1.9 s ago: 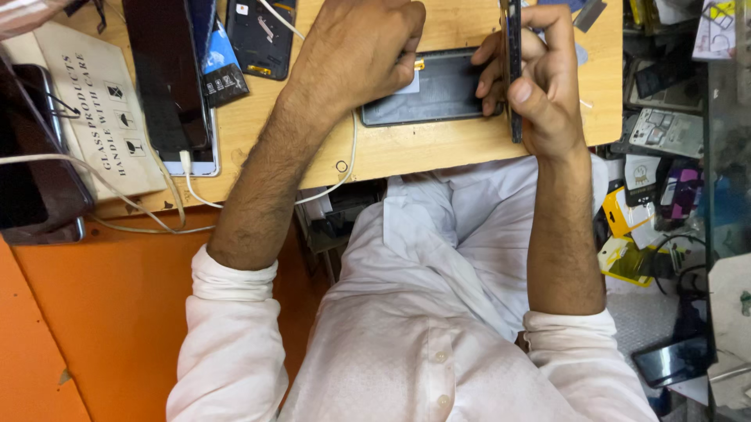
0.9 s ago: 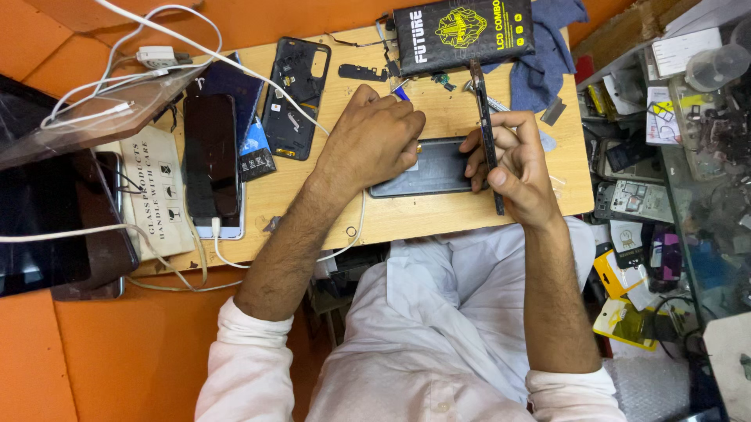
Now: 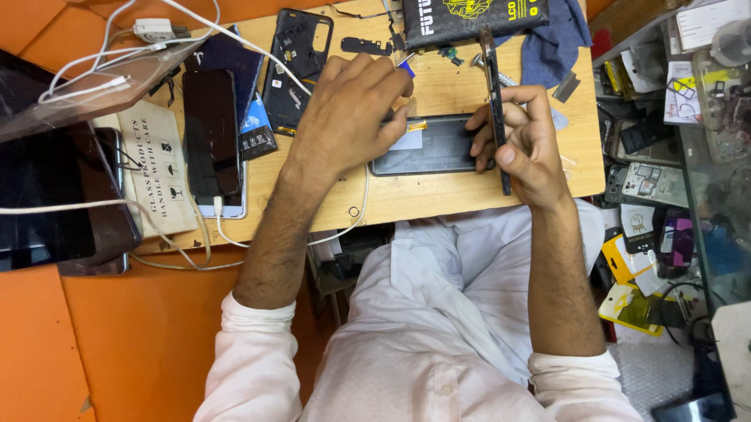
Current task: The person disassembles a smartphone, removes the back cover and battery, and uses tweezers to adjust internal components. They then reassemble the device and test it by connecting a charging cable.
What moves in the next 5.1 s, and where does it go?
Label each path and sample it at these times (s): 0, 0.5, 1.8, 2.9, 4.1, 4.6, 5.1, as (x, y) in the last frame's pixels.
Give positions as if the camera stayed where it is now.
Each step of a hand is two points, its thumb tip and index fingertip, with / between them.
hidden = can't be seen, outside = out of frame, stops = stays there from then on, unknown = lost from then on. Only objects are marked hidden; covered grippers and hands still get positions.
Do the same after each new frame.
smartphone body with screen and exposed battery: (496, 109) (493, 111) (497, 110) (416, 143) (418, 156) (415, 156) (415, 180)
left hand: (404, 112)/(400, 91) (400, 157)/(387, 129) (385, 161)/(371, 136) (385, 185)/(343, 125) (386, 193)/(353, 133) (390, 197)/(348, 129) (371, 171)/(363, 147)
right hand: (498, 145)/(496, 86) (497, 152)/(497, 99) (500, 152)/(500, 96) (429, 176)/(415, 138) (425, 194)/(407, 161) (423, 193)/(412, 159) (424, 223)/(403, 187)

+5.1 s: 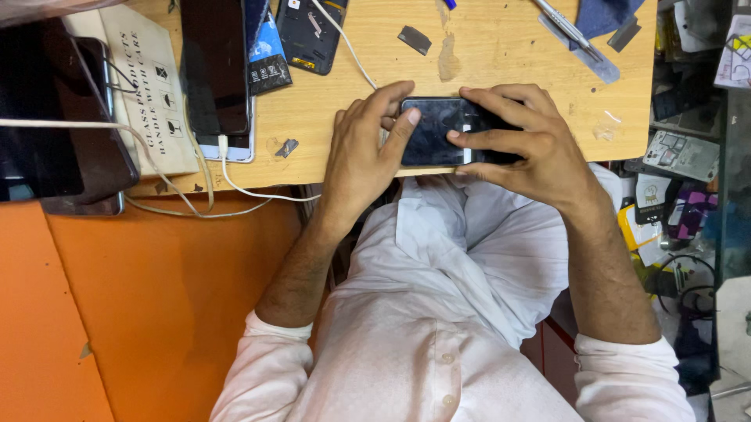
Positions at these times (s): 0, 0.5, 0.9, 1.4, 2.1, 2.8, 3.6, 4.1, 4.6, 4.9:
smartphone body with screen and exposed battery: (464, 131) (466, 131) (472, 159) (475, 170) (474, 140) (477, 105) (468, 102) (461, 98) stops
left hand: (416, 116)/(408, 89) (416, 117)/(406, 102) (433, 173)/(431, 143) (438, 182)/(436, 155) (426, 128)/(432, 122) (421, 137)/(412, 71) (400, 127)/(405, 77) (418, 130)/(401, 62) (421, 130)/(396, 60) (412, 127)/(399, 61)
right hand: (465, 180)/(451, 137) (476, 136)/(475, 104) (506, 162)/(526, 140) (507, 178)/(529, 155) (483, 186)/(485, 110) (463, 147)/(489, 79) (459, 144)/(485, 79) (445, 141)/(485, 79) (440, 143)/(484, 80) (437, 144)/(483, 82)

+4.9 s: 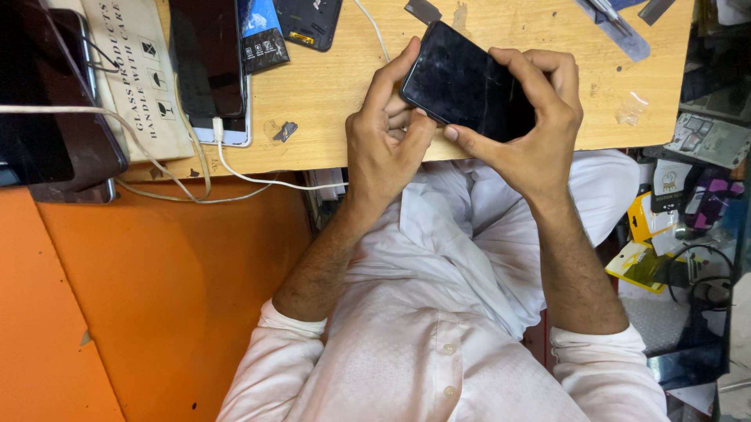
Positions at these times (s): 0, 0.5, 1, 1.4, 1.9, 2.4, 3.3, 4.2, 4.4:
smartphone body with screen and exposed battery: (469, 86) (468, 88) (459, 95) (470, 93) (546, 47) (624, 38) (641, 48) (635, 55) (635, 55)
gray phone back cover: hidden hidden hidden (465, 102) (477, 98) (480, 105) (489, 108) (486, 100) (484, 101)
left hand: (421, 111)/(408, 39) (413, 105)/(410, 45) (408, 109)/(404, 69) (396, 102)/(405, 58) (422, 94)/(412, 61) (426, 82)/(407, 73) (444, 60)/(439, 57) (454, 59)/(451, 48) (455, 59)/(452, 47)
right hand: (447, 130)/(498, 63) (452, 134)/(496, 65) (453, 135)/(485, 67) (465, 135)/(489, 70) (557, 35)/(541, 19) (703, 44)/(605, 17) (730, 45)/(632, 30) (721, 51)/(627, 40) (721, 51)/(628, 41)

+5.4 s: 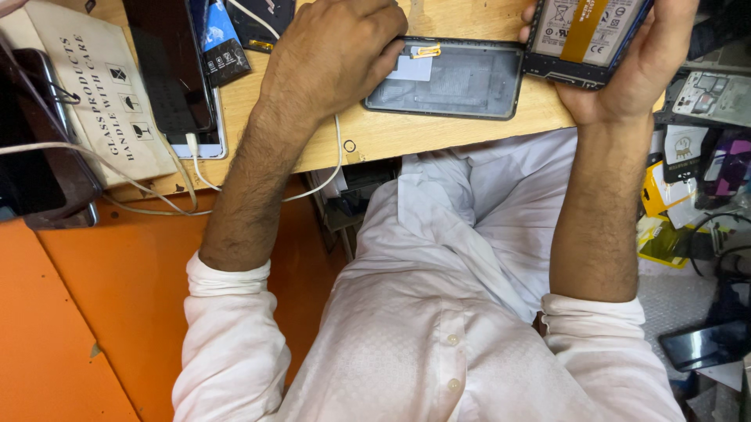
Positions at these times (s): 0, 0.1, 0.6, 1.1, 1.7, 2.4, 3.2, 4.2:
smartphone body with screen and exposed battery: (589, 16) (589, 17) (590, 16) (586, 15) (583, 16) (580, 17) (576, 21) (562, 53)
gray phone back cover: (444, 79) (443, 79) (445, 75) (442, 75) (447, 72) (450, 70) (447, 72) (423, 88)
right hand: outside/(582, 2) outside/(583, 1) outside/(583, 2) outside outside outside outside/(573, 6) (562, 64)/outside

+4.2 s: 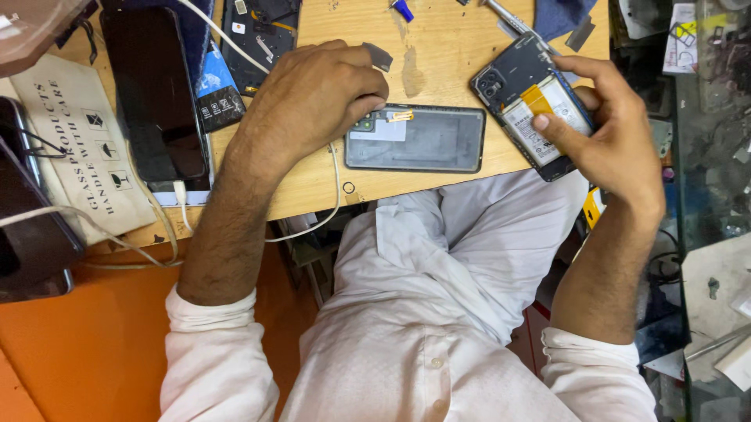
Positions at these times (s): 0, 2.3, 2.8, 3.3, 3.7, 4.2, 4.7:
smartphone body with screen and exposed battery: (534, 108) (514, 90) stops
metal tweezers: (718, 342) hidden outside (710, 318) (491, 135) (436, 108) (428, 109)
left hand: (383, 106)/(376, 98) (384, 62)/(386, 49) (362, 58)/(371, 48) (328, 27)/(334, 16) (375, 87)/(375, 78) (377, 90)/(374, 88) (393, 85)/(381, 84)
right hand: (535, 119)/(557, 65) (724, 78)/(741, 71) outside (710, 262)/(714, 253) (473, 124)/(503, 109) (425, 106)/(448, 93) (428, 102)/(456, 96)

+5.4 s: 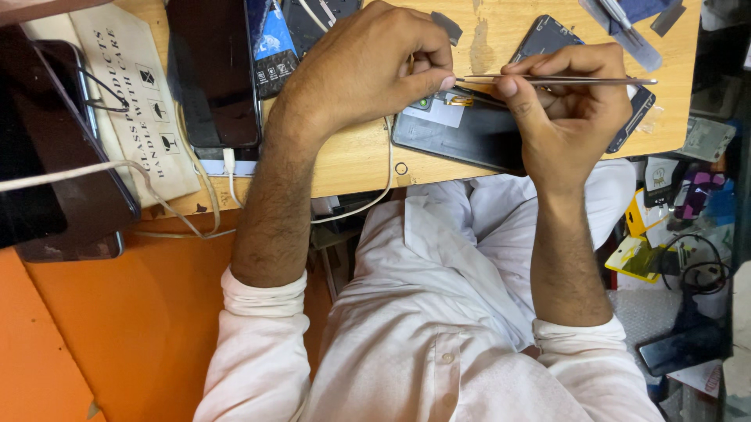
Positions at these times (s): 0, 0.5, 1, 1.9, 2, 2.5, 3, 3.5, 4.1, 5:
metal tweezers: (555, 80) (543, 93) (536, 92) (515, 73) (511, 74) (507, 90) (505, 99) (510, 103) (439, 98) (622, 75)
left hand: (448, 80)/(435, 74) (447, 78)/(433, 72) (445, 63)/(428, 58) (427, 63)/(422, 63) (426, 65)/(419, 65) (428, 66)/(423, 61) (426, 56)/(423, 55) (429, 49)/(414, 53) unknown
right hand: (509, 72)/(552, 65) (495, 83)/(535, 76) (495, 81)/(531, 79) (470, 68)/(494, 70) (470, 68)/(494, 69) (465, 75)/(492, 78) (463, 78)/(492, 86) (468, 77)/(500, 85) (440, 103)/(445, 87) (540, 65)/(548, 66)

